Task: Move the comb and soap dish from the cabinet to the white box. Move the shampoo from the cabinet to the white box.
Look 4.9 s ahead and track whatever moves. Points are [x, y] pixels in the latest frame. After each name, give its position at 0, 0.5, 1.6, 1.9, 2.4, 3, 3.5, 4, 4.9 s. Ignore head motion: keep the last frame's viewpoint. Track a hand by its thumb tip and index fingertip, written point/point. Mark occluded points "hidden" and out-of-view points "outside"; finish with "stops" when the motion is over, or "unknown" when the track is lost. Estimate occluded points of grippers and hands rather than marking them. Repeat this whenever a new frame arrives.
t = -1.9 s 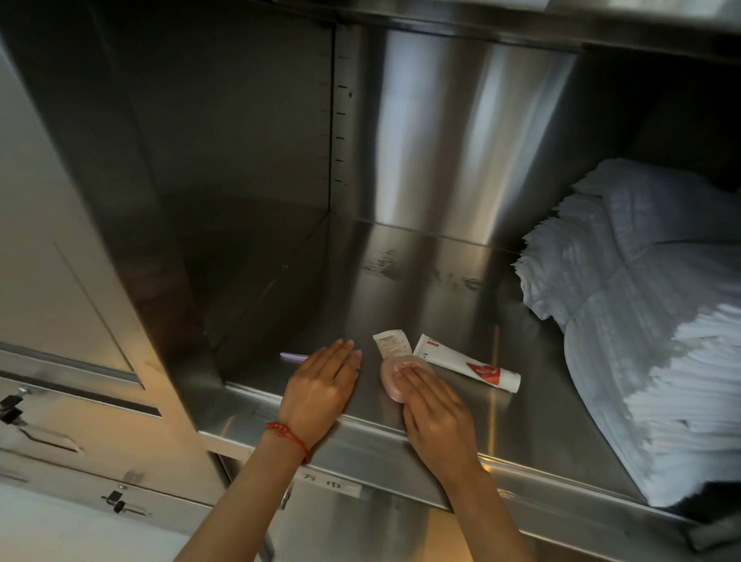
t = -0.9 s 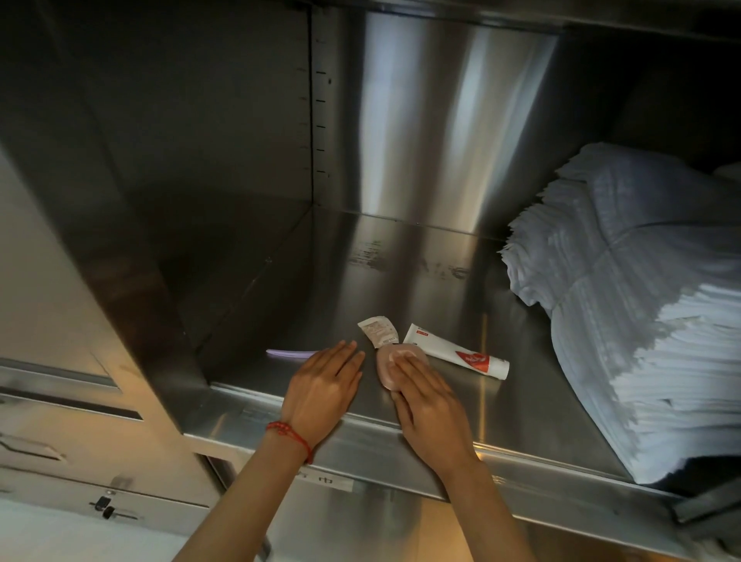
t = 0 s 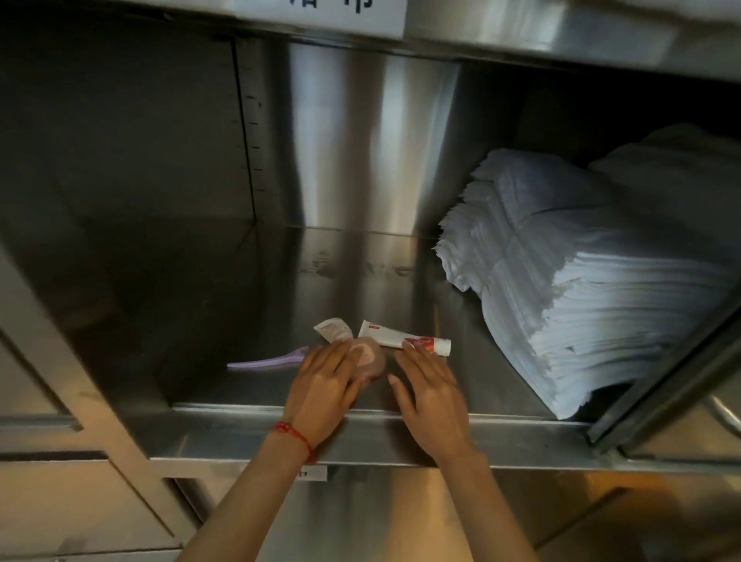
left hand: [357, 381]/[355, 349] [452, 401]/[454, 364] [634, 469]/[652, 430] [649, 552]/[688, 518] outside unknown
right hand: [393, 379]/[398, 352] [489, 400]/[497, 374] [676, 510]/[702, 486] outside outside unknown

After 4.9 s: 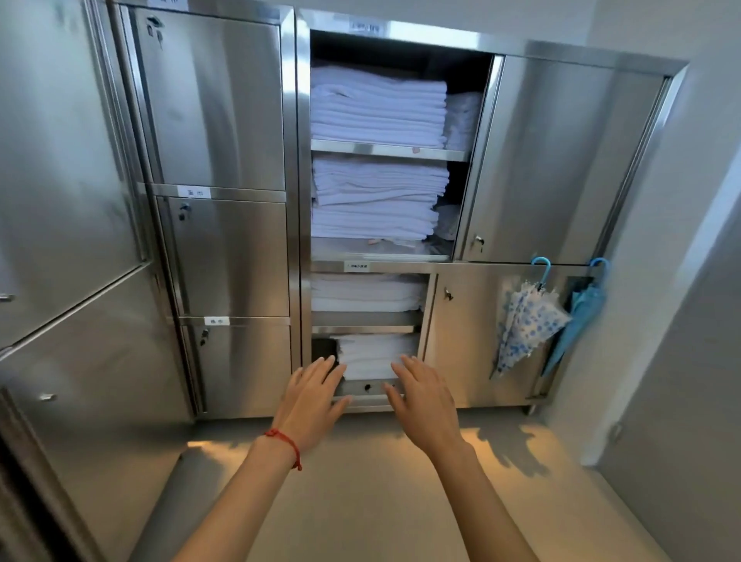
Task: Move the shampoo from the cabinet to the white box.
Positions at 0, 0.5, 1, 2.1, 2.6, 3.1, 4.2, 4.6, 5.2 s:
left hand: [352, 389]/[345, 352] [413, 343]/[403, 315] [426, 318]/[418, 295] [403, 264]/[400, 252] [409, 249]/[406, 239] [411, 247]/[407, 237] [385, 240]/[382, 231] [380, 241]/[379, 233] [373, 250]/[375, 241]
right hand: [383, 381]/[389, 355] [441, 335]/[441, 317] [448, 311]/[448, 297] [417, 259]/[419, 251] [423, 246]/[424, 239] [423, 242]/[423, 236] [401, 239]/[401, 233] [400, 247]/[400, 237] [402, 250]/[399, 239]

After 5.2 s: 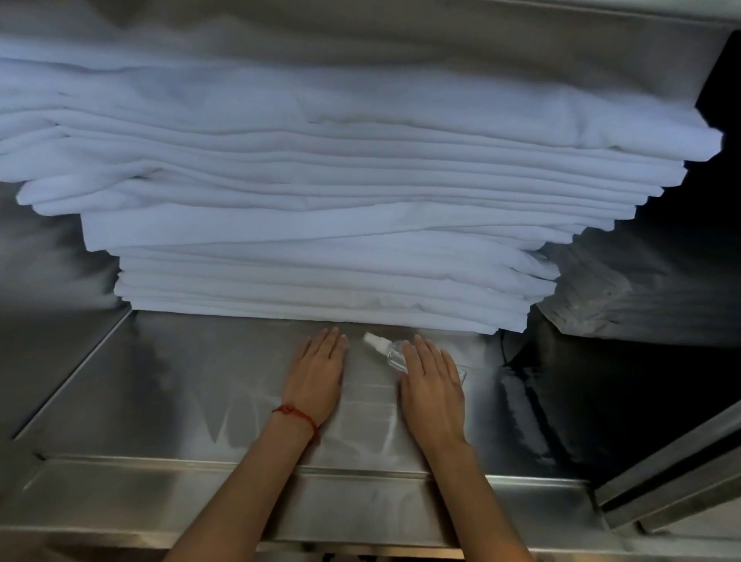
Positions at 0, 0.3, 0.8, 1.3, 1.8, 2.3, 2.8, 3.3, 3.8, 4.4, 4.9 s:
clear spray bottle with white nozzle: [398, 356] [398, 357] [399, 361] [395, 378] [380, 383] [362, 370] [337, 375] [278, 412] [132, 492] outside hidden
left hand: [320, 379]/[334, 345] [317, 396]/[337, 356] [319, 409]/[338, 367] [318, 419]/[335, 385] [297, 419]/[315, 387] [291, 424]/[305, 388] [272, 453]/[285, 409] [208, 527]/[215, 472] outside outside unknown
right hand: [414, 391]/[409, 352] [414, 394]/[408, 354] [413, 400]/[404, 362] [414, 418]/[400, 378] [399, 425]/[387, 381] [372, 406]/[370, 365] [358, 406]/[347, 371] [301, 444]/[284, 405] [184, 514]/[135, 486] outside unknown

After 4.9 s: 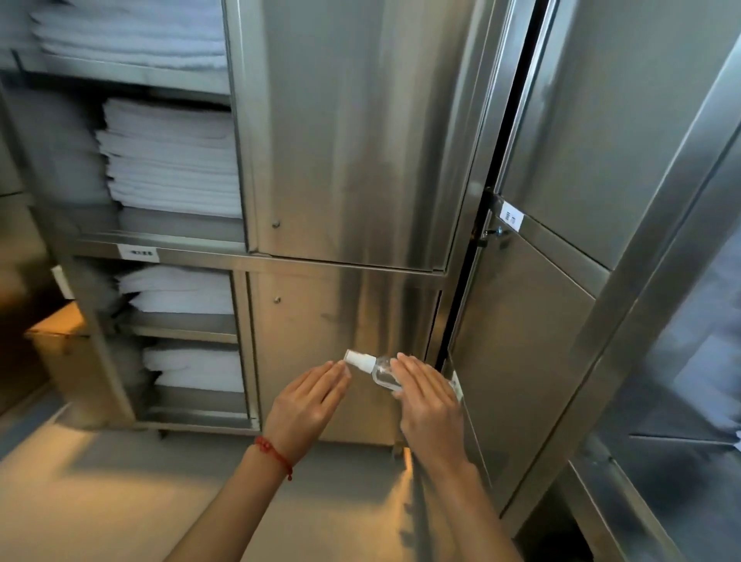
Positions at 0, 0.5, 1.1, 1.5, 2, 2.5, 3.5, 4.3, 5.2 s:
clear spray bottle with white nozzle: [388, 373] [327, 359] [208, 407] [42, 445] outside outside outside outside outside
left hand: [333, 380]/[347, 372] [284, 386]/[291, 375] [148, 478]/[155, 448] outside outside outside outside outside outside
right hand: [400, 397]/[395, 364] [345, 383]/[332, 350] [230, 427]/[214, 392] [85, 464]/[45, 430] outside outside outside outside outside

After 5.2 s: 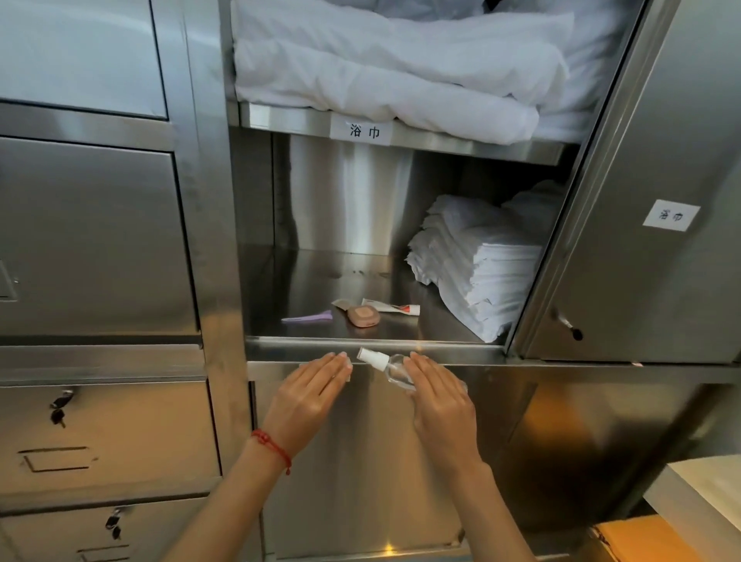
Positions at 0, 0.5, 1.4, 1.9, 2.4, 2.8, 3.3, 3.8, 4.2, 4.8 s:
clear spray bottle with white nozzle: [401, 372] [388, 319] [380, 305] [375, 304] [377, 306] [379, 305] [379, 306] [392, 312] [402, 321] [402, 325]
left hand: [330, 406]/[348, 372] [338, 352]/[350, 318] [327, 323]/[334, 297] [330, 329]/[328, 304] [326, 334]/[335, 308] [331, 338]/[340, 314] [335, 334]/[339, 313] [344, 329]/[351, 307] [353, 333]/[360, 311] [355, 335]/[363, 312]
right hand: [413, 403]/[409, 365] [400, 342]/[397, 310] [395, 321]/[385, 294] [386, 318]/[380, 292] [385, 319]/[381, 295] [386, 317]/[384, 294] [384, 318]/[383, 295] [401, 325]/[397, 301] [412, 337]/[406, 310] [410, 341]/[406, 314]

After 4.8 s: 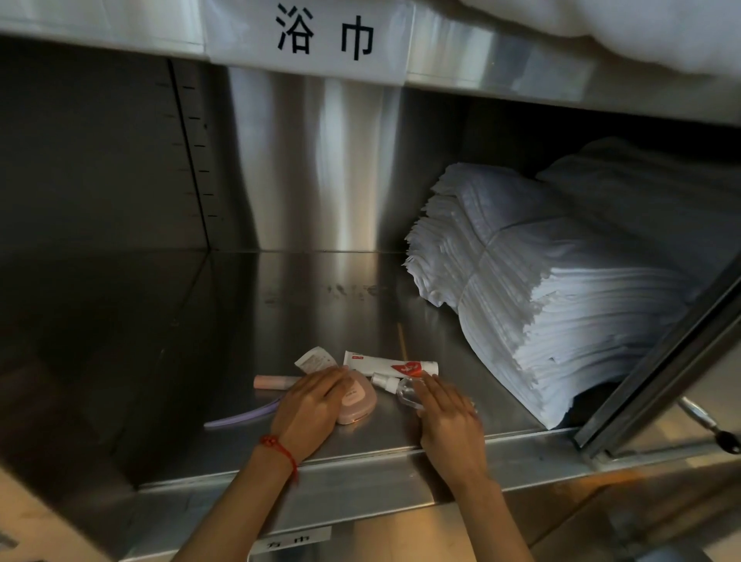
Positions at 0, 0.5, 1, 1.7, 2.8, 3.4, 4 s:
clear spray bottle with white nozzle: [410, 393] [410, 389] [412, 392] [425, 394] [425, 394] hidden hidden
left hand: [335, 428]/[347, 389] [337, 431]/[347, 392] [344, 440]/[359, 403] [441, 470]/[448, 436] outside/[705, 537] outside unknown
right hand: [428, 433]/[419, 389] [415, 418]/[418, 386] [425, 421]/[427, 388] [502, 462]/[502, 426] outside outside unknown

